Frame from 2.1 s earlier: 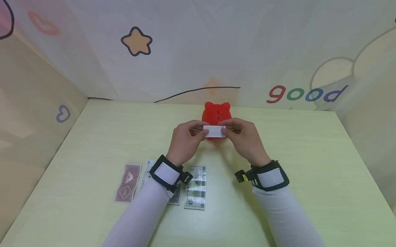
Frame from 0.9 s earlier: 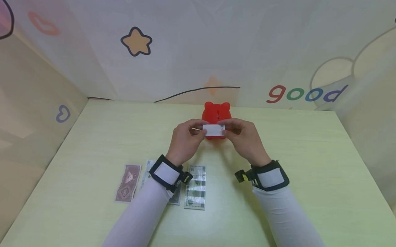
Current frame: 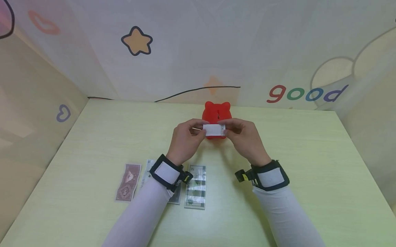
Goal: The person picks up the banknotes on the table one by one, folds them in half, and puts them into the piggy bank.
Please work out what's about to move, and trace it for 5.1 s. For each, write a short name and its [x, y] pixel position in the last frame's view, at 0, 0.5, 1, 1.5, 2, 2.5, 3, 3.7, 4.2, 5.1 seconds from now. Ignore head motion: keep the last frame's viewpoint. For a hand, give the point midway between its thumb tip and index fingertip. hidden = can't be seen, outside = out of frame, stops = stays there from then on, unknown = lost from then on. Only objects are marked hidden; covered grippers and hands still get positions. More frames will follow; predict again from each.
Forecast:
left hand: [209, 127] [210, 127] [211, 129] [211, 129] [212, 129] [213, 130] [214, 132] stops
right hand: [223, 126] [221, 127] [221, 128] [222, 128] [221, 128] [220, 129] [216, 131] [216, 131] [220, 130] [219, 130]

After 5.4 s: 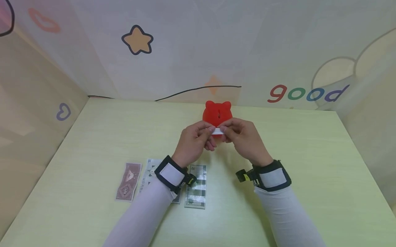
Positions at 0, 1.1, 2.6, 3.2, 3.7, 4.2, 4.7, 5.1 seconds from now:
white banknote: [217, 131] [237, 113] [224, 105] [221, 114] hidden hidden hidden hidden
right hand: [221, 129] [241, 114] [222, 106] [221, 110] [221, 113] stops

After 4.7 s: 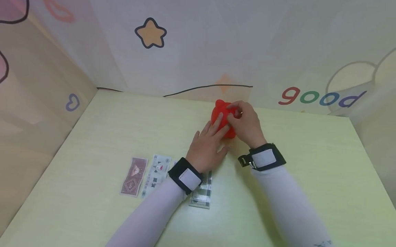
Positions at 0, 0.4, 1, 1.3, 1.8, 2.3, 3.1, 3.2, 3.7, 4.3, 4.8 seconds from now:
green and white banknote: [202, 188] [202, 188] [202, 188] [202, 188] [202, 188] [203, 186] [204, 185] [207, 184] [217, 166] [234, 145] [234, 136]
left hand: [230, 137] [230, 136] [210, 145] [204, 157] [204, 163] [203, 163] [204, 164] [205, 162] [217, 149] [228, 139] [227, 132]
right hand: [229, 113] [230, 114] [225, 141] [216, 159] [214, 167] [214, 167] [214, 165] [215, 164] [227, 150] [244, 130] [241, 132]

